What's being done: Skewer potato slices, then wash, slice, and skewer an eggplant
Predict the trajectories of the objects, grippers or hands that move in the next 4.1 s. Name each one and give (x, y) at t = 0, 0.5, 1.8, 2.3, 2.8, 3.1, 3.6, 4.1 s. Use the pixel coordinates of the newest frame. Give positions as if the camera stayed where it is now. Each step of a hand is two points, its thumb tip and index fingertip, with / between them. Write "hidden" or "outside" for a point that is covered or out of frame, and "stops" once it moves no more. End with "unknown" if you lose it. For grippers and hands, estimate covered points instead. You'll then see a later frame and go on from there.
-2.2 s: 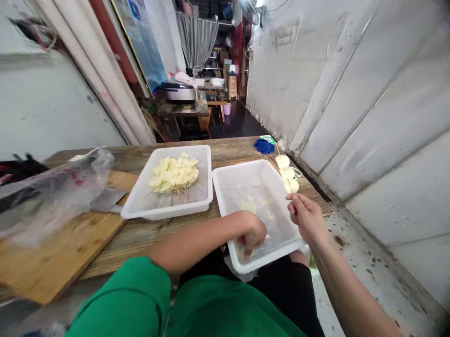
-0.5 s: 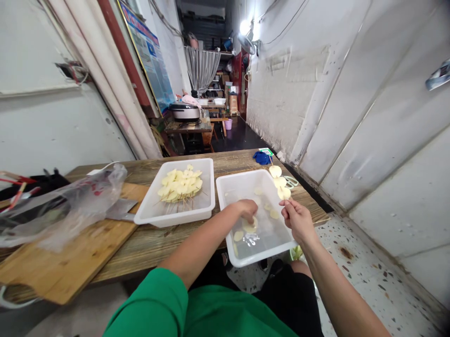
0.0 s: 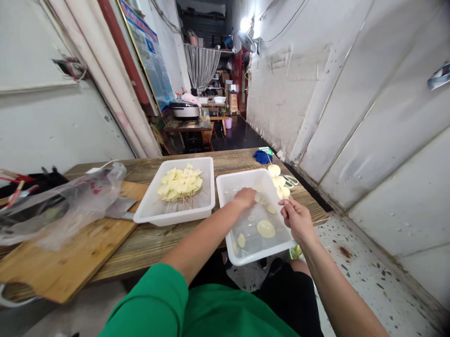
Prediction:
bamboo skewer loaded with potato slices: (279, 183) (279, 184) (284, 183) (282, 184) (280, 185) (271, 187) (264, 194) (266, 192)
left hand: (256, 202)/(257, 197) (249, 193)/(253, 188) (257, 186)/(256, 195) (258, 197)/(262, 194) (259, 188)/(257, 186) (254, 175)/(252, 175) (247, 168)/(244, 167) (247, 168)/(246, 167)

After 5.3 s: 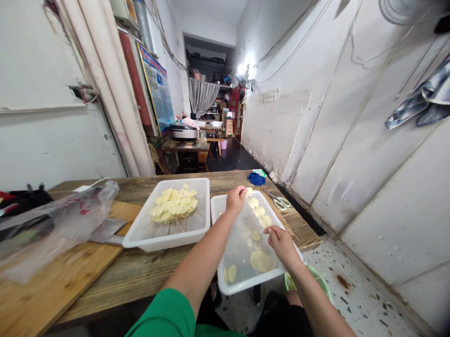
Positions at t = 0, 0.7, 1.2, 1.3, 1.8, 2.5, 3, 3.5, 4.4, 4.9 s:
bamboo skewer loaded with potato slices: (260, 213) (260, 211) (257, 212) (257, 212) (258, 212) (264, 207) (264, 203) (261, 201) (186, 198) hidden
small round potato slice: (248, 192) (247, 190) (241, 190) (241, 191) (243, 192) (255, 188) (255, 186) (251, 183) (173, 195) hidden
left hand: (246, 190)/(248, 192) (249, 192)/(248, 193) (241, 191)/(240, 191) (240, 191)/(239, 190) (240, 190)/(241, 190) (259, 198)/(260, 197) (266, 203)/(267, 199) (261, 197)/(265, 198) unknown
right hand: (268, 229)/(265, 234) (268, 227)/(264, 232) (267, 228)/(262, 231) (267, 227)/(262, 231) (268, 228)/(263, 233) (269, 226)/(265, 230) (271, 226)/(266, 229) (273, 226)/(267, 224) (207, 202)/(205, 204) (243, 191)/(243, 198)

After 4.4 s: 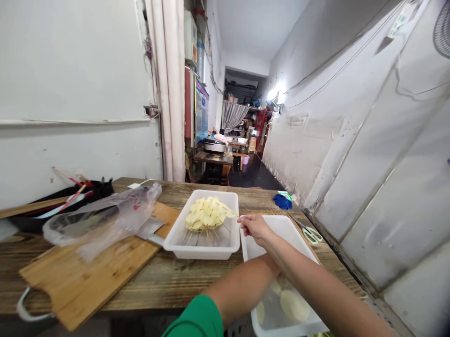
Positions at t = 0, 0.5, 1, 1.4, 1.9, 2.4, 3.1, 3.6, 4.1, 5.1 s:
thin bamboo skewer: hidden hidden hidden (305, 238) (307, 233) (307, 231) (291, 220) (307, 251) (299, 255) (306, 253)
pale potato slice: hidden hidden hidden (297, 271) (293, 240) (286, 232) (288, 228) (287, 230) (278, 222) hidden
right hand: (238, 219)/(237, 221) (276, 215)/(274, 222) (305, 252)/(306, 252) (310, 249)/(310, 255) (316, 250)/(313, 256) (320, 246)/(316, 248) (308, 254)/(304, 252) (308, 252)/(303, 245) (306, 269)/(297, 263) (309, 267)/(300, 258)

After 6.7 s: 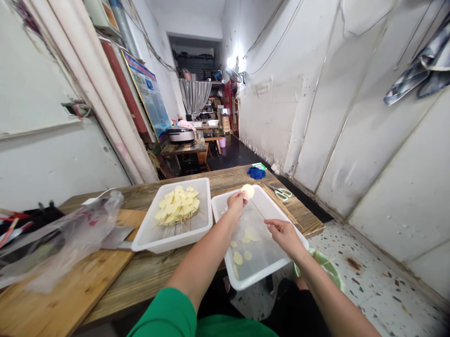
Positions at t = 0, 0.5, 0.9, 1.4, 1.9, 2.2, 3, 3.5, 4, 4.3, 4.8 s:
thin bamboo skewer: (262, 216) (262, 216) (263, 216) (265, 214) (263, 214) (263, 213) (266, 211) (267, 207) (271, 201) (269, 205) (261, 211)
large round potato slice: (247, 192) (248, 191) (251, 191) (253, 193) (250, 194) (250, 194) (260, 200) (268, 209) (273, 206) (270, 208) (269, 220)
medium potato slice: hidden hidden hidden hidden hidden hidden hidden hidden hidden (251, 222) (242, 190)
left hand: (247, 189)/(246, 192) (247, 189)/(246, 191) (251, 191)/(250, 193) (252, 192)/(250, 193) (246, 191)/(246, 191) (246, 193)/(247, 192) (253, 194)/(254, 194) (263, 204)/(262, 206) (257, 240)/(254, 227) (252, 222)/(251, 212) (241, 191)/(238, 190)
right hand: (268, 225)/(262, 222) (269, 225)/(263, 223) (269, 225)/(263, 222) (270, 223)/(266, 218) (269, 223)/(264, 218) (269, 222)/(264, 218) (269, 218)/(266, 221) (271, 218)/(268, 222) (276, 215)/(272, 220) (275, 217)/(271, 222) (278, 229)/(275, 230)

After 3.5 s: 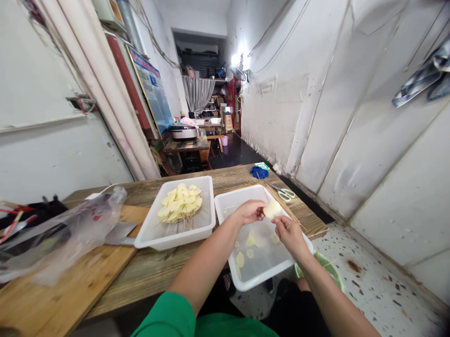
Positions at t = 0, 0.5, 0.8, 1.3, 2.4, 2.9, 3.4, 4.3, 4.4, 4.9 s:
thin bamboo skewer: (271, 208) (275, 202) (273, 206) (265, 211) stops
large round potato slice: (272, 210) (277, 206) (275, 209) (273, 221) stops
medium potato slice: hidden hidden (255, 222) (246, 190) (237, 186) (237, 186) (246, 187) (242, 191) stops
left hand: (267, 204)/(266, 207) (260, 241)/(257, 227) (255, 222)/(255, 212) (244, 191)/(242, 190) (241, 187)/(236, 188) (240, 186)/(237, 187) (248, 188)/(245, 187) (238, 188)/(236, 188) (238, 187)/(237, 188) (242, 187)/(241, 187)
right hand: (275, 219)/(272, 223) (281, 216)/(276, 221) (280, 218)/(275, 223) (282, 230)/(278, 231) (282, 230)/(279, 232) (282, 230)/(278, 232) (283, 229)/(279, 230) stops

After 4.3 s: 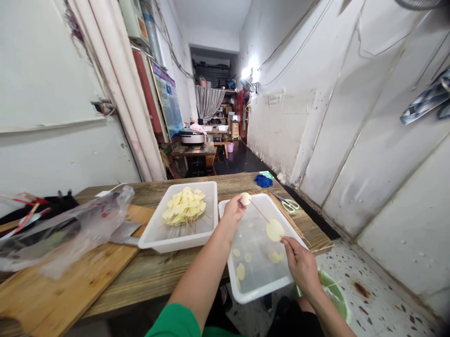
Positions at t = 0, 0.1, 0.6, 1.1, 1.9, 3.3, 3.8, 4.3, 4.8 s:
thin bamboo skewer: (266, 218) (266, 218) (266, 218) (269, 216) (268, 216) (269, 214) (265, 214) (279, 216) (280, 206)
large round potato slice: (275, 230) (275, 230) (275, 230) (277, 228) (277, 228) (277, 225) (271, 220) (282, 221) (286, 217)
medium potato slice: (245, 198) (245, 199) (247, 198) (249, 194) (247, 196) (257, 202) (255, 202) (272, 206) (278, 204)
left hand: (241, 195)/(240, 195) (242, 194)/(240, 195) (246, 195)/(244, 195) (244, 188)/(248, 190) (249, 192)/(247, 195) (251, 195)/(255, 195) (252, 194)/(258, 195) (265, 198)/(271, 204) (278, 260)/(274, 250)
right hand: (286, 242)/(280, 239) (285, 241)/(280, 239) (286, 242)/(280, 239) (287, 239)/(281, 238) (287, 239)/(281, 238) (286, 237)/(281, 239) (280, 231)/(276, 236) (286, 229)/(280, 233) (293, 229)/(286, 230)

